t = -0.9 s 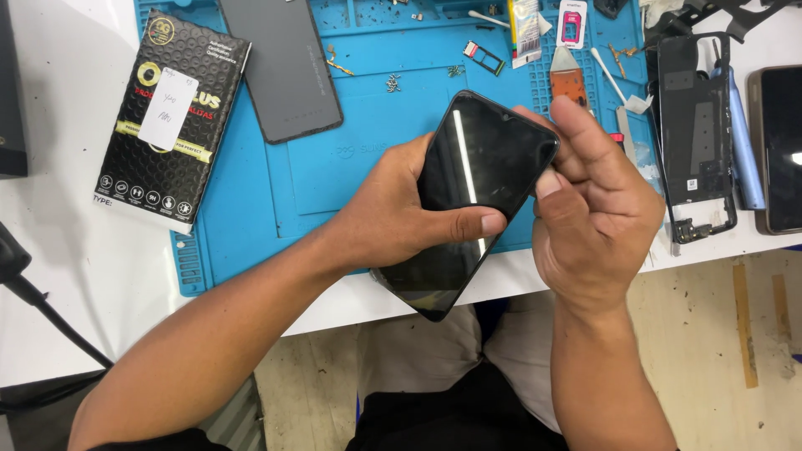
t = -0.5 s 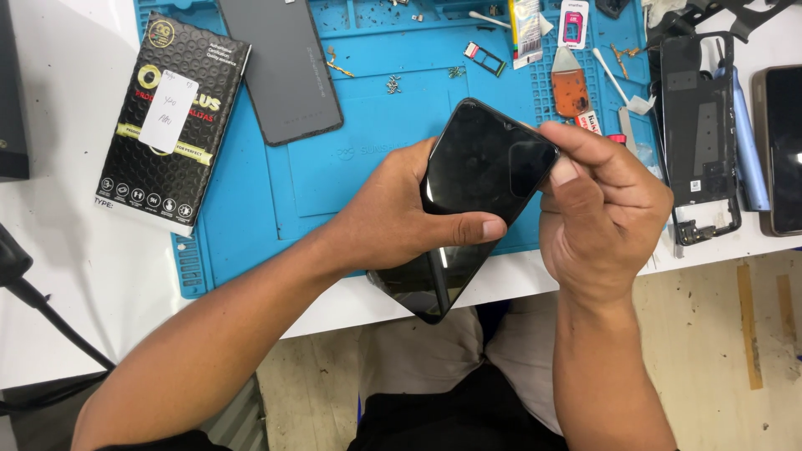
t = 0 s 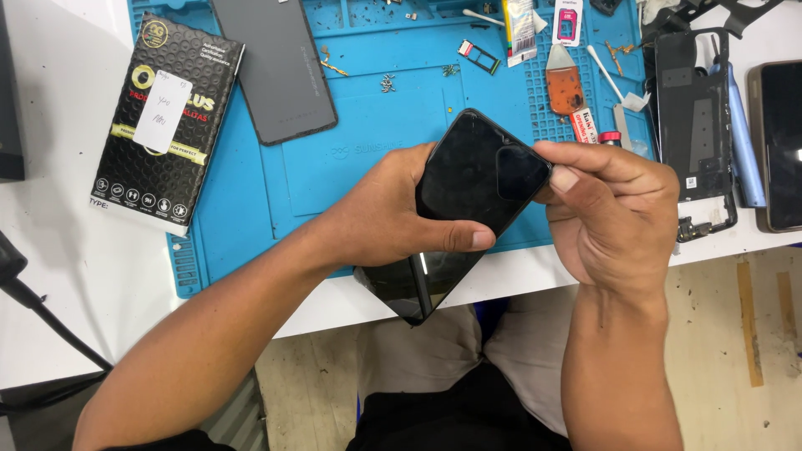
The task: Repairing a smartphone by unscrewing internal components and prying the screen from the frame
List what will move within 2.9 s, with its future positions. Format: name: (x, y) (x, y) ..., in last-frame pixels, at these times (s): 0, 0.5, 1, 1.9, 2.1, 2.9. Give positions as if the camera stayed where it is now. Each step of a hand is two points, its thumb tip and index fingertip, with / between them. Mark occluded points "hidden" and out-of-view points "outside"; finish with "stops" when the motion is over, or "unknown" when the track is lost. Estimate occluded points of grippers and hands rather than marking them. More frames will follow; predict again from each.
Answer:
black smartphone with glossy screen: (450, 215) (446, 222) (443, 227) (440, 236) (441, 248) (443, 197)
left hand: (489, 240)/(483, 192) (487, 250)/(477, 204) (477, 262)/(462, 217) (473, 276)/(462, 225) (471, 290)/(457, 237) (451, 216)/(458, 173)
right hand: (557, 171)/(549, 145) (555, 180)/(550, 156) (552, 194)/(540, 157) (546, 206)/(530, 171) (542, 211)/(517, 155) (557, 189)/(507, 136)

